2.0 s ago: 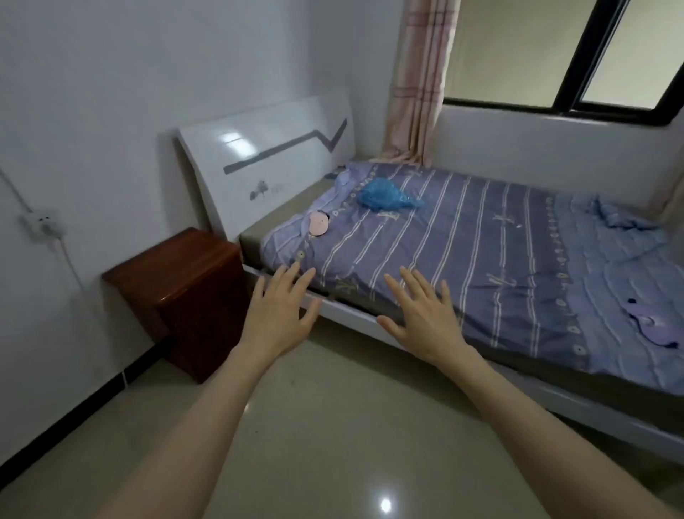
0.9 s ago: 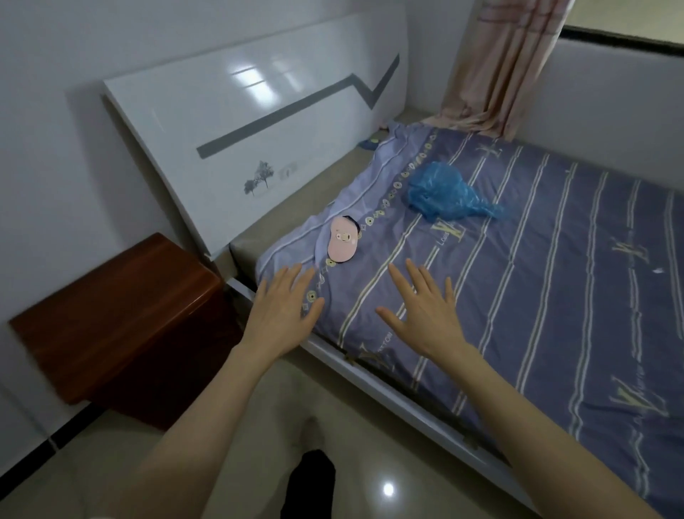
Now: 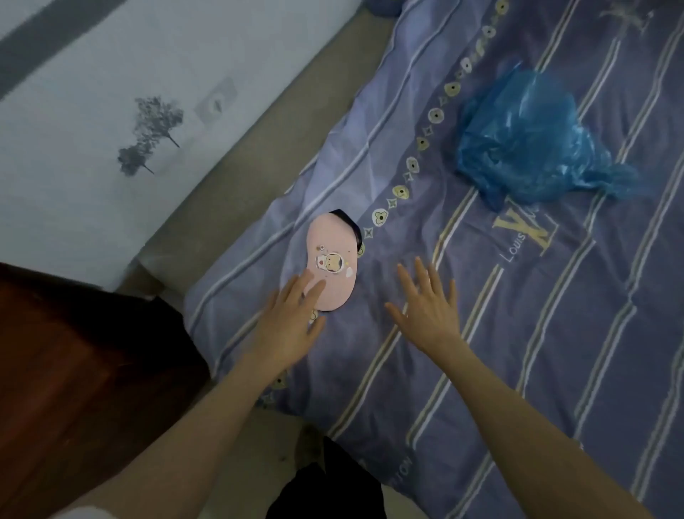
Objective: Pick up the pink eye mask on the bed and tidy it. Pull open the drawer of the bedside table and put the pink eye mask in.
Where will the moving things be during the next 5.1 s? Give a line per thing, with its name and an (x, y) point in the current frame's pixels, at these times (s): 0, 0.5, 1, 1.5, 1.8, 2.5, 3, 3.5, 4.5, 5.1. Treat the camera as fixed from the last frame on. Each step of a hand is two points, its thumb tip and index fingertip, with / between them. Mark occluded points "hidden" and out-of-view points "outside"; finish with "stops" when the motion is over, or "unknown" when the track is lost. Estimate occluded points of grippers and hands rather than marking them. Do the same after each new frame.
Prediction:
pink eye mask: (332, 260) (331, 247) (322, 278) outside outside hidden hidden hidden outside outside
left hand: (324, 313)/(320, 278) (340, 293)/(343, 253) (297, 277)/(298, 264) outside outside unknown
right hand: (388, 300)/(402, 261) (379, 309)/(390, 278) (358, 287)/(378, 252) outside outside unknown

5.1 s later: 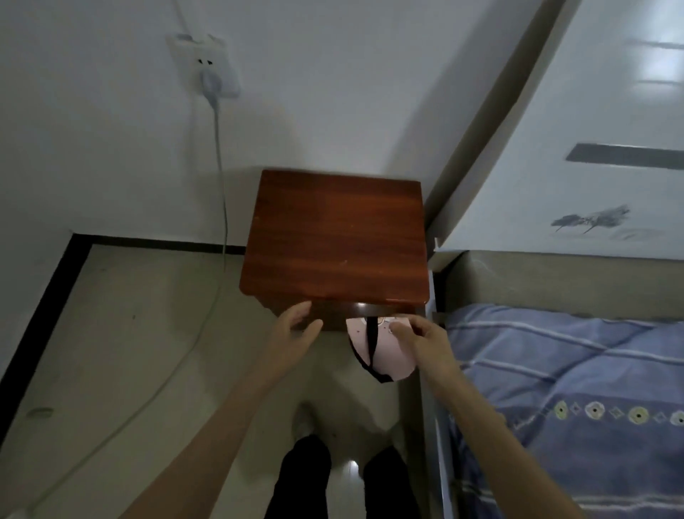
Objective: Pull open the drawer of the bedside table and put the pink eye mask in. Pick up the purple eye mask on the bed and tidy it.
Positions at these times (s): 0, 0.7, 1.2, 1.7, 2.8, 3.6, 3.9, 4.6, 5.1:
pink eye mask: (381, 346) (382, 340) (382, 343) (372, 370) (296, 312) (296, 312) hidden hidden hidden
wooden bedside table drawer: (333, 310) (335, 307) (337, 311) (334, 338) (338, 344) (355, 376) stops
left hand: (319, 321)/(311, 302) (294, 313)/(258, 289) (294, 311)/(255, 297) (284, 332)/(256, 326) (275, 345)/(255, 334) outside/(588, 498) outside unknown
right hand: (391, 324)/(387, 324) (387, 324)/(411, 300) (390, 326)/(411, 308) (381, 354)/(380, 353) (306, 328)/(312, 314) outside unknown

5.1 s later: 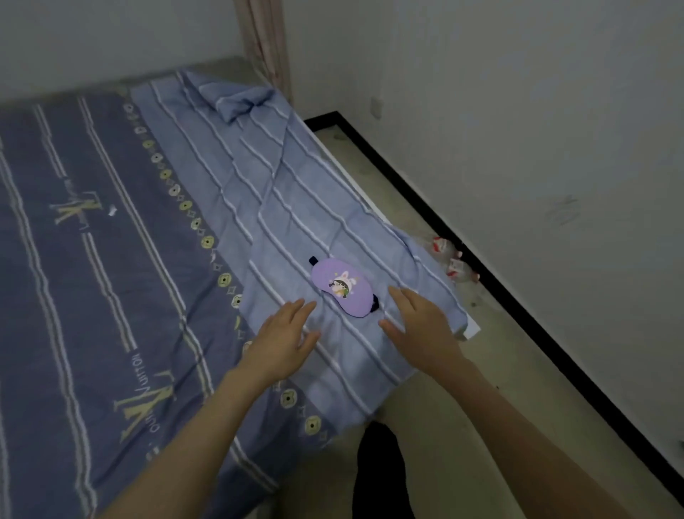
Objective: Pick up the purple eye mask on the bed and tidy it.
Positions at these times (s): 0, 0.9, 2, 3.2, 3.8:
purple eye mask: (343, 287) (341, 281) (287, 124) (241, 114) (154, 429)
left hand: (315, 330)/(311, 299) (334, 286)/(337, 283) (291, 145)/(261, 102) (156, 154)/(129, 102) (67, 488)/(59, 460)
right hand: (380, 320)/(392, 288) (360, 277)/(359, 281) (296, 101)/(298, 99) (273, 105)/(261, 76) (160, 401)/(141, 406)

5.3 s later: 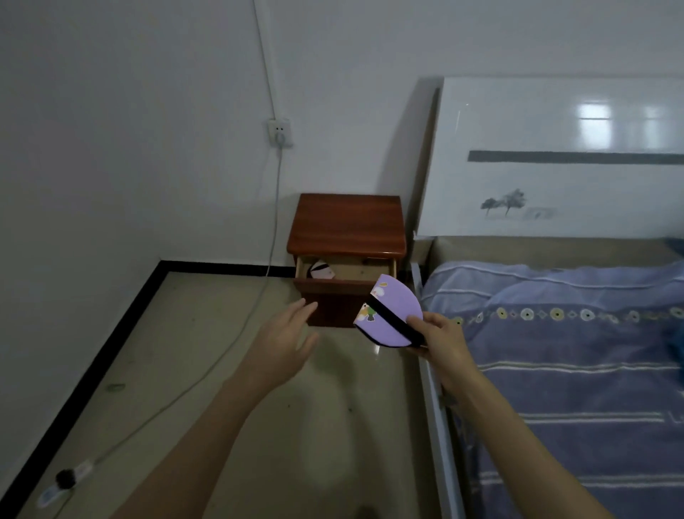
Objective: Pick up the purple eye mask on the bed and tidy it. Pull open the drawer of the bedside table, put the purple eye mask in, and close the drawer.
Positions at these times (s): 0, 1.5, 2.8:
purple eye mask: (390, 312) (356, 267) hidden
wooden bedside table drawer: (344, 287) (344, 287) (344, 262)
left hand: (315, 331)/(311, 299) (324, 286)/(329, 276) (327, 261)/(329, 239)
right hand: (407, 317)/(402, 318) (360, 272)/(360, 273) (359, 258)/(363, 244)

